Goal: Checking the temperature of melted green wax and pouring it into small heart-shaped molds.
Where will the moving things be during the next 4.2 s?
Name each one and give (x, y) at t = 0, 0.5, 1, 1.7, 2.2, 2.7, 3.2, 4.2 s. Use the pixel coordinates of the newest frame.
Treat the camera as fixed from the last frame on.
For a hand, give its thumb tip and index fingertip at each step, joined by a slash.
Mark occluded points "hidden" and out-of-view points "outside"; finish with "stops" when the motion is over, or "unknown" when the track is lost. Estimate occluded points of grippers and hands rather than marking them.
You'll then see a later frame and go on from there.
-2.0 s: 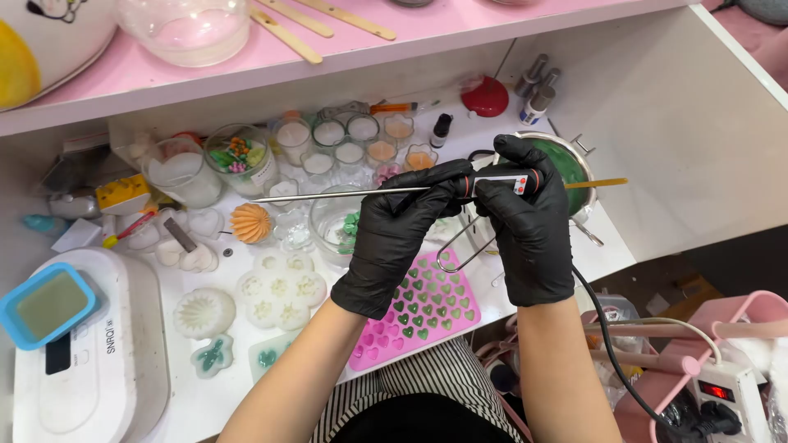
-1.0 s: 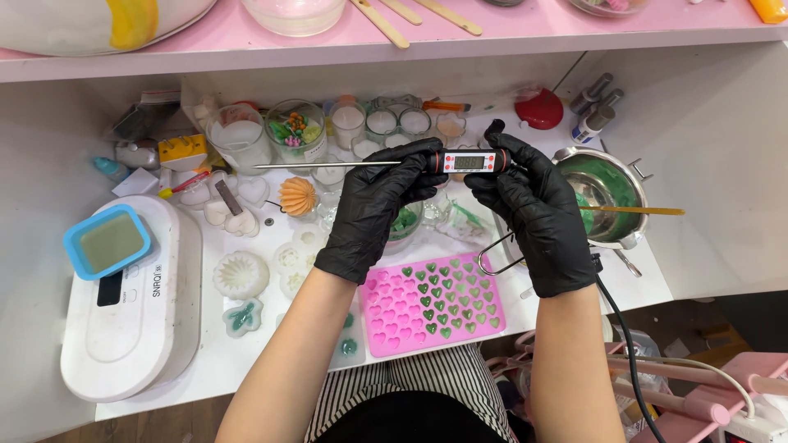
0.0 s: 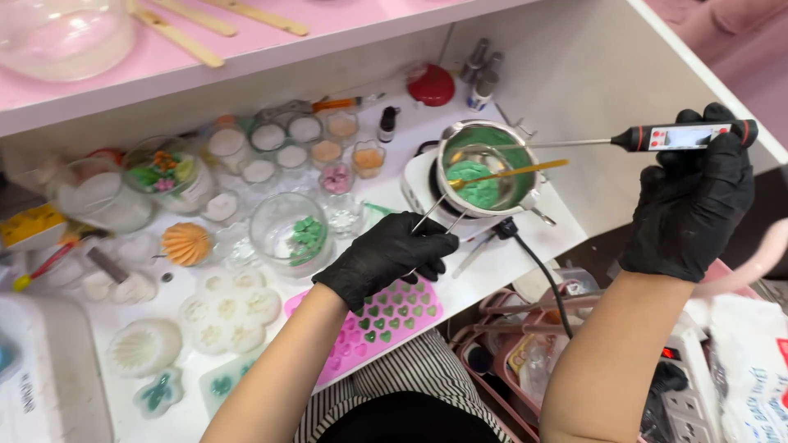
digital probe thermometer: (665, 138) (661, 169) (651, 183) (640, 186) stops
long gold spoon: (507, 172) (515, 184) (517, 186) stops
left hand: (454, 239)/(446, 246) (461, 244)/(450, 251) (465, 247)/(458, 253) (465, 250)/(458, 256) stops
right hand: (727, 137)/(714, 119) (715, 161)/(719, 143) (699, 180)/(702, 161) (689, 180)/(686, 166) (683, 184)/(678, 170) (683, 179)/(679, 163) (687, 182)/(679, 165) (690, 182)/(681, 166)

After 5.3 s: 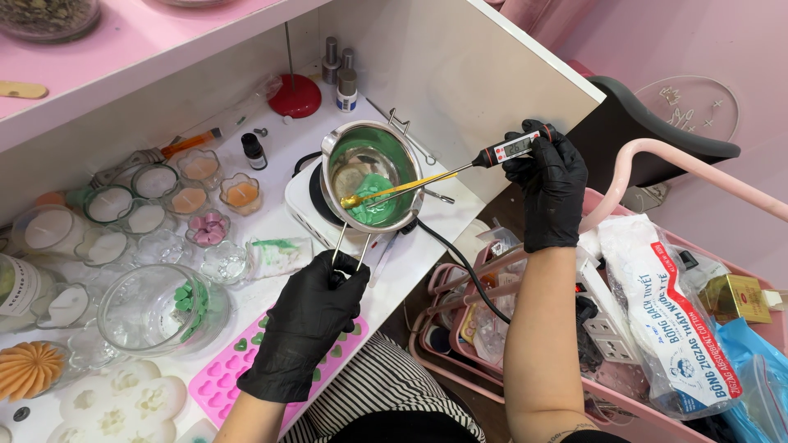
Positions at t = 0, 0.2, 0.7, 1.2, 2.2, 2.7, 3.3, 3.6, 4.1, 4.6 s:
digital probe thermometer: (502, 151) (502, 151) (502, 153) (500, 152) (500, 152) (499, 153) (499, 152) (492, 150) (493, 152) (498, 174)
steel melting pot with wire handle: (372, 176) (372, 176) (371, 177) (370, 176) (371, 175) (372, 176) (367, 175) (355, 175) (358, 172) (344, 171)
long gold spoon: (396, 188) (396, 188) (396, 189) (396, 190) (395, 189) (396, 190) (389, 190) (380, 187) (381, 184) (371, 186)
left hand: (365, 273)/(360, 275) (364, 274)/(360, 275) (363, 273)/(360, 275) (363, 272)/(360, 274) (365, 272)/(361, 274) (365, 273)/(361, 275) (368, 272)/(365, 275) (366, 267)/(364, 271) (366, 267)/(373, 257) (357, 269)/(362, 256)
right hand: (539, 139)/(530, 125) (540, 138)/(529, 125) (536, 139)/(527, 127) (535, 139)/(528, 128) (537, 138)/(526, 126) (536, 140)/(526, 127) (535, 138)/(525, 129) (530, 135)/(523, 126) (530, 137)/(526, 125) (513, 163)/(517, 150)

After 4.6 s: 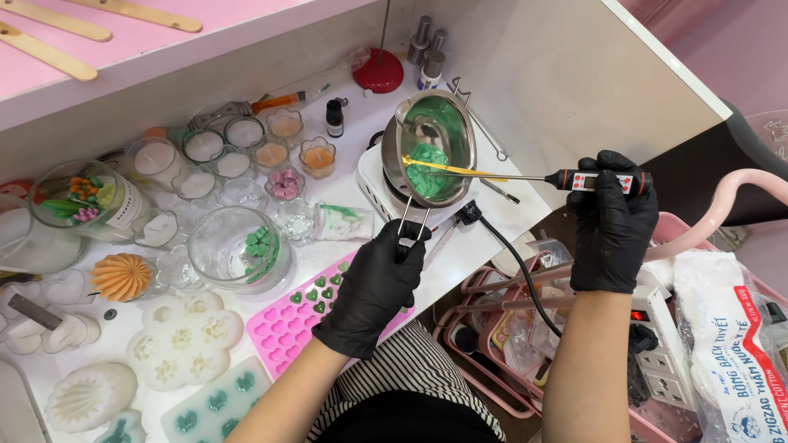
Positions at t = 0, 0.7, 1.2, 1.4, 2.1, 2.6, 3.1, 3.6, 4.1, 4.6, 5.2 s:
long gold spoon: (453, 169) (464, 173) (468, 176) stops
right hand: (604, 172)/(611, 159) (607, 172)/(609, 165) (603, 175)/(604, 168) (601, 175)/(604, 169) (639, 178)/(601, 166) (631, 178)/(603, 166) (640, 179)/(600, 166) stops

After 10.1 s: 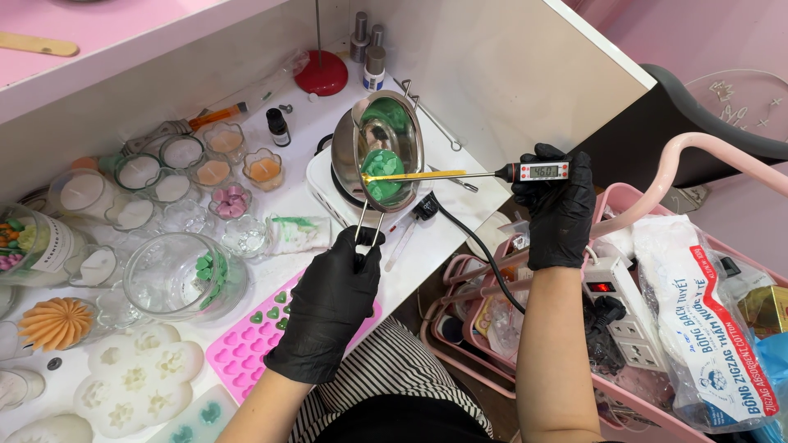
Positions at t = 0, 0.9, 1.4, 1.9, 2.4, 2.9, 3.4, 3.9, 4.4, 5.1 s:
digital probe thermometer: (529, 172) (541, 167) (568, 127) (504, 133) (514, 142) (548, 141) (539, 148) (488, 156) (461, 186) (588, 210)
long gold spoon: (415, 176) (415, 174) (424, 165) (406, 158) stops
green-stained white cotton pad: (298, 234) (298, 234) (298, 234) (298, 234) (276, 220) (300, 195) (254, 194) (240, 231) (220, 234) (289, 215)
left hand: (376, 256)/(377, 241) (379, 252)/(381, 238) (374, 241)/(387, 233) (280, 214)/(289, 210) (329, 242)/(315, 229) (294, 204)/(295, 188) (257, 254)/(250, 227) (251, 277)/(177, 239) (238, 255)/(143, 216) (274, 233)/(261, 217)
right hand: (584, 158)/(545, 151) (599, 152)/(565, 147) (640, 99)/(594, 101) (537, 110)/(527, 106) (554, 125)/(535, 117) (604, 124)/(571, 114) (595, 137)/(563, 129) (537, 138)/(499, 138) (509, 167)/(477, 155) (629, 219)/(615, 203)

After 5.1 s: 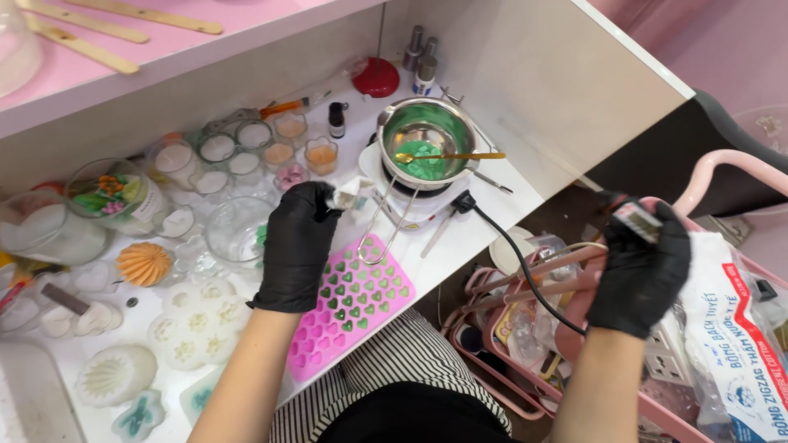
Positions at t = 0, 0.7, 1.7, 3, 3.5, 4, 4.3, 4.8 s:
digital probe thermometer: (633, 218) (553, 202) (519, 182) (527, 170) stops
steel melting pot with wire handle: (426, 143) (426, 143) (426, 143) (446, 137) (442, 138) stops
long gold spoon: (449, 156) (449, 156) (449, 156) (468, 152) (460, 146) (451, 138) (449, 128) (461, 127)
green-stained white cotton pad: (352, 192) (376, 176) (370, 192) (364, 198) stops
left hand: (336, 209)/(328, 193) (363, 187)/(362, 187) (383, 215)/(357, 210) (426, 238)/(395, 186) (420, 232)/(405, 203) (408, 225)/(414, 209) (410, 230)/(418, 218) (416, 234)/(430, 230)
right hand: (676, 227)/(662, 211) (588, 209)/(579, 197) (529, 196)/(537, 190) (523, 142)/(519, 127) (517, 145)/(521, 151) (468, 116)/(450, 119) (471, 93)/(462, 89) (464, 102)/(461, 108)

